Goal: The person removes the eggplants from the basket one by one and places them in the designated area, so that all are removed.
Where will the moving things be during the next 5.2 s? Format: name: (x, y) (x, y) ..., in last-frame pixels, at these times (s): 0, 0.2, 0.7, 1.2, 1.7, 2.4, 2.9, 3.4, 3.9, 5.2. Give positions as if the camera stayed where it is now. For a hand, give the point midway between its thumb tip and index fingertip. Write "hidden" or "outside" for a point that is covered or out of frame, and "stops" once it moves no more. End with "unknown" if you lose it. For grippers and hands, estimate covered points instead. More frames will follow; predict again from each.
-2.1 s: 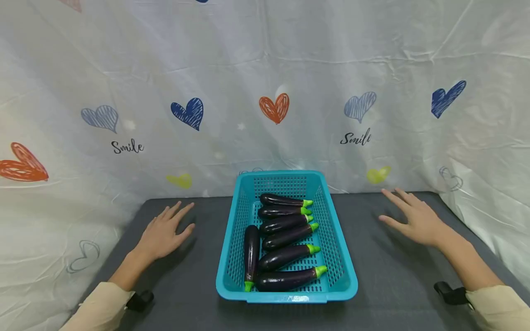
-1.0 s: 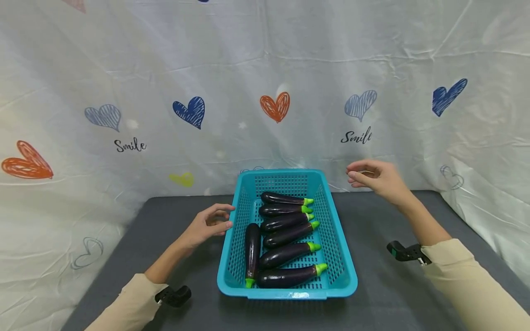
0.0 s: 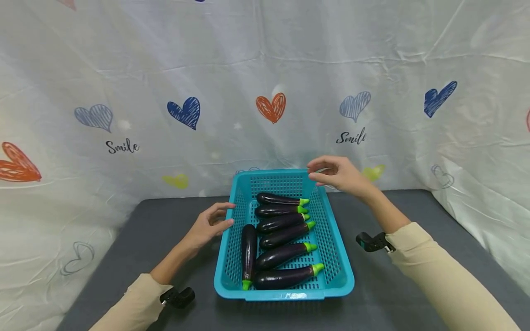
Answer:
dark purple eggplant with green stem: (282, 200) (282, 200) (282, 200) (282, 200) (282, 200) (282, 200) (276, 198) (277, 197) (276, 197) (271, 181)
right hand: (309, 173) (300, 173) (280, 175) (267, 175) (259, 182) (263, 191) (264, 195) (265, 196) (264, 197) (259, 171)

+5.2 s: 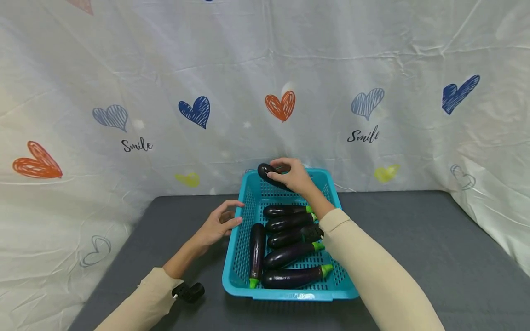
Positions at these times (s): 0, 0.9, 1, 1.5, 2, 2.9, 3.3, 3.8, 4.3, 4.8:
dark purple eggplant with green stem: (279, 180) (294, 169) (297, 170) (317, 171) (342, 172) (368, 183) (371, 189) (374, 200) (369, 209) (360, 211)
right hand: (268, 170) (283, 154) (286, 153) (308, 152) (336, 147) (368, 155) (369, 166) (372, 181) (367, 191) (359, 195)

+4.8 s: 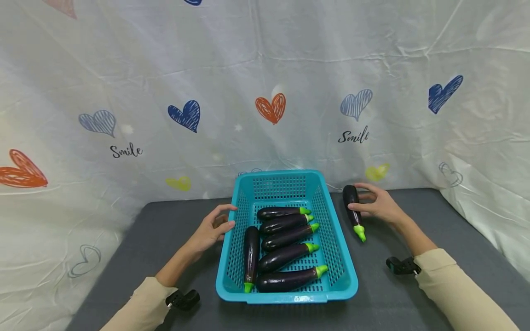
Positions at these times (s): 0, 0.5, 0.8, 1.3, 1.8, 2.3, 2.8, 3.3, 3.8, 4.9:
right hand: (352, 194) (349, 197) (348, 198) (344, 200) (345, 200) (350, 196) (350, 179) (334, 170) (321, 166) (284, 167)

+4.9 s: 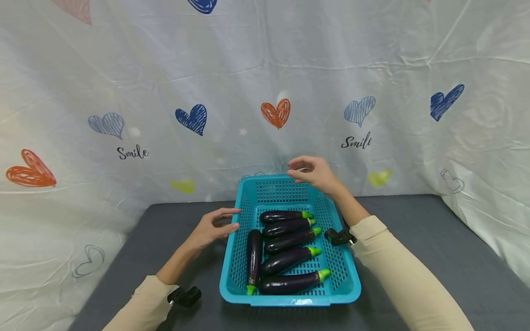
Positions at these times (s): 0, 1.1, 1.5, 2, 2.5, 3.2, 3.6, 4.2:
dark purple eggplant with green stem: (285, 216) (285, 216) (285, 216) (285, 216) (281, 215) (279, 207) (279, 200) (280, 191)
right hand: (287, 170) (264, 192) (264, 203) (263, 210) (263, 215) (260, 203) (260, 190) (264, 178)

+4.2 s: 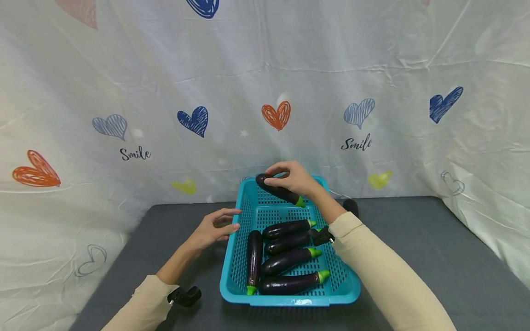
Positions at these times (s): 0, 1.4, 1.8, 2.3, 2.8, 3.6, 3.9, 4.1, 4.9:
dark purple eggplant with green stem: (280, 191) (303, 181) (313, 177) (322, 176) (326, 179) (350, 177) (357, 184) (363, 190) (372, 212)
right hand: (264, 179) (294, 157) (305, 151) (316, 149) (323, 157) (348, 158) (355, 166) (361, 173) (374, 196)

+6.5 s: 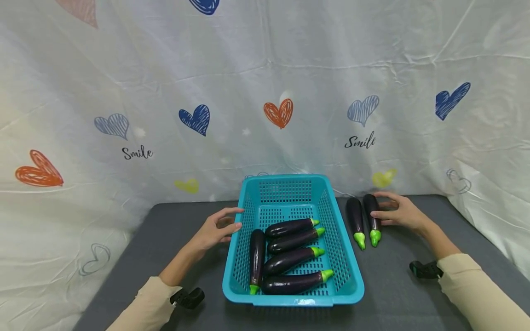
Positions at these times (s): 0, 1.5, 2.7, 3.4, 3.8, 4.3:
right hand: (373, 205) (375, 203) (351, 178) (327, 168) (312, 164) (291, 163)

